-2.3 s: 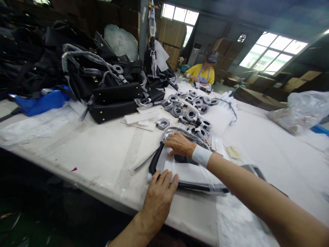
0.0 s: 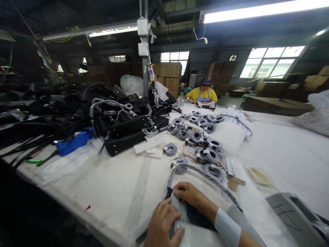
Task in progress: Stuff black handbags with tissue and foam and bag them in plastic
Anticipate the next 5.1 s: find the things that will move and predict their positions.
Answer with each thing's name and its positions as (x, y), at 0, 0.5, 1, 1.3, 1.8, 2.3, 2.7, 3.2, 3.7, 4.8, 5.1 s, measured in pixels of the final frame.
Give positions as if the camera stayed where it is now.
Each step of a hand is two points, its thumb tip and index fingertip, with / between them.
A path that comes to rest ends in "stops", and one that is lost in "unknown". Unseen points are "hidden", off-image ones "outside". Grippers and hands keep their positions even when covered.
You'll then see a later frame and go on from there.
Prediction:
black handbag with white foam wrapping: (200, 228) (200, 230) (200, 233) (201, 232) (201, 232) (195, 229) (197, 224) (198, 233) (199, 235) (206, 236) (206, 236)
coiled plastic-wrapped strap: (179, 165) (179, 165) (179, 165) (179, 165) (179, 165) (181, 165) (177, 158) (190, 181) (188, 182) (186, 187) (187, 188)
left hand: (177, 228)/(181, 219) (178, 228)/(181, 218) (177, 226)/(181, 218) (177, 227)/(181, 220) (177, 224)/(180, 219) (173, 163)/(173, 163) (175, 155)/(171, 152) (186, 175)/(187, 171) (184, 178)/(184, 172) (183, 178)/(183, 174) (180, 180)/(183, 175)
right hand: (175, 194)/(175, 194) (178, 191)/(176, 188) (183, 198)/(177, 193) (181, 200)/(175, 191) (185, 196)/(177, 196) (180, 195)/(177, 200) (180, 196)/(177, 200) (179, 195)/(177, 201) (178, 201)/(176, 206) (185, 179)/(184, 178) (185, 180)/(183, 175)

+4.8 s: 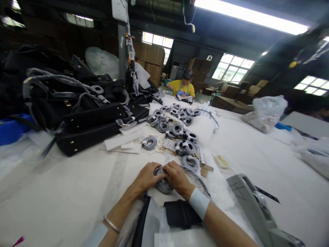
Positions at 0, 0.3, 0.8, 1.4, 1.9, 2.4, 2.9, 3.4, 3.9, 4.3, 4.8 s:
white paper strip: hidden hidden (203, 156) (200, 155) (219, 161) (182, 162) (171, 187) (166, 182) (164, 176) (163, 172) (167, 164)
right hand: (164, 173)/(163, 172) (164, 175)/(162, 169) (182, 167)/(181, 165) (199, 166)/(200, 164) (231, 169)/(228, 168) (177, 174)/(178, 171) (171, 186)/(167, 189) (167, 177)/(163, 178) (165, 178)/(163, 182) (166, 174)/(164, 175) (164, 160)/(172, 165)

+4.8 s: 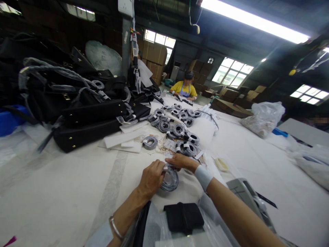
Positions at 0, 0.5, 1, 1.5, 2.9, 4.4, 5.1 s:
coiled plastic-wrapped strap: (169, 178) (167, 181) (164, 185) (165, 187) (172, 184) (175, 184) (176, 185)
white paper strip: (169, 165) (166, 169) (164, 170) (164, 170) (171, 180) (175, 190) (176, 190)
left hand: (161, 171)/(165, 169) (163, 171)/(165, 170) (160, 171)/(162, 172) (161, 167)/(161, 164) (175, 180)/(171, 174) (172, 187)/(167, 179) (174, 187)/(167, 180)
right hand: (166, 161)/(174, 166) (163, 164)/(167, 166) (166, 178)/(162, 172) (165, 173)/(164, 175) (171, 182)/(173, 181) (296, 241)/(289, 240) outside

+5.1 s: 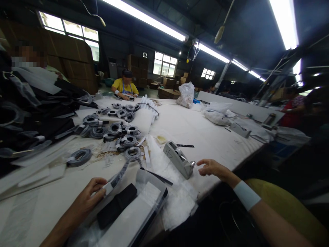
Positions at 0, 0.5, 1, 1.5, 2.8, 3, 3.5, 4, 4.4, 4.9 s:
coiled plastic-wrapped strap: (113, 183) (114, 182) (102, 185) (72, 204) (66, 205) (55, 209) (52, 207) (78, 192) (98, 186) (90, 189)
white paper strip: (108, 188) (109, 187) (105, 189) (101, 192) (100, 194) (94, 194) (92, 186) (95, 179) (109, 176) (107, 175)
left hand: (108, 186)/(105, 184) (107, 187)/(105, 184) (106, 189)/(106, 184) (106, 190)/(106, 184) (103, 195)/(105, 180) (102, 194)/(103, 180) (87, 186)/(87, 178) (66, 186)/(69, 183) (70, 187)/(74, 185) (64, 187)/(69, 186)
right hand: (199, 170)/(196, 165) (195, 169)/(197, 173) (202, 168)/(204, 169) (99, 206)/(103, 205) (110, 174)/(116, 171) (111, 181)/(110, 177) (105, 190)/(108, 186) (104, 177)/(97, 175) (116, 175)/(112, 173) (85, 167)/(86, 172)

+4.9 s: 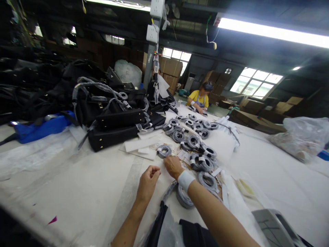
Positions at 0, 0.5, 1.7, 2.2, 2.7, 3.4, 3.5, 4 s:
brown hang tag with string: (170, 163) (175, 174) (156, 194) (165, 194) (167, 206) (182, 211) hidden hidden
left hand: (160, 171)/(159, 171) (166, 173)/(166, 166) (158, 168)/(161, 171) (160, 171)/(163, 175) (169, 180)/(170, 184) (165, 189)/(168, 188) (166, 191)/(169, 190) (162, 192)/(166, 193)
right hand: (167, 161)/(165, 164) (170, 156)/(171, 159) (170, 180)/(171, 183) (171, 177)/(169, 179) (174, 190)/(174, 195) (174, 205)/(177, 209) (172, 205)/(172, 208) (170, 205)/(166, 203)

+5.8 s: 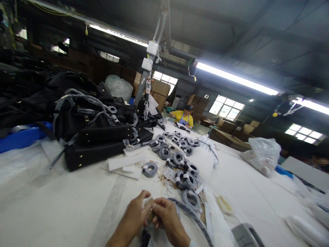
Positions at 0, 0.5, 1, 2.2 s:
left hand: (151, 204)/(152, 201) (145, 201)/(140, 207) (144, 199)/(136, 208) outside/(162, 244)
right hand: (150, 203)/(150, 207) (149, 204)/(149, 207) (149, 205)/(147, 208) outside

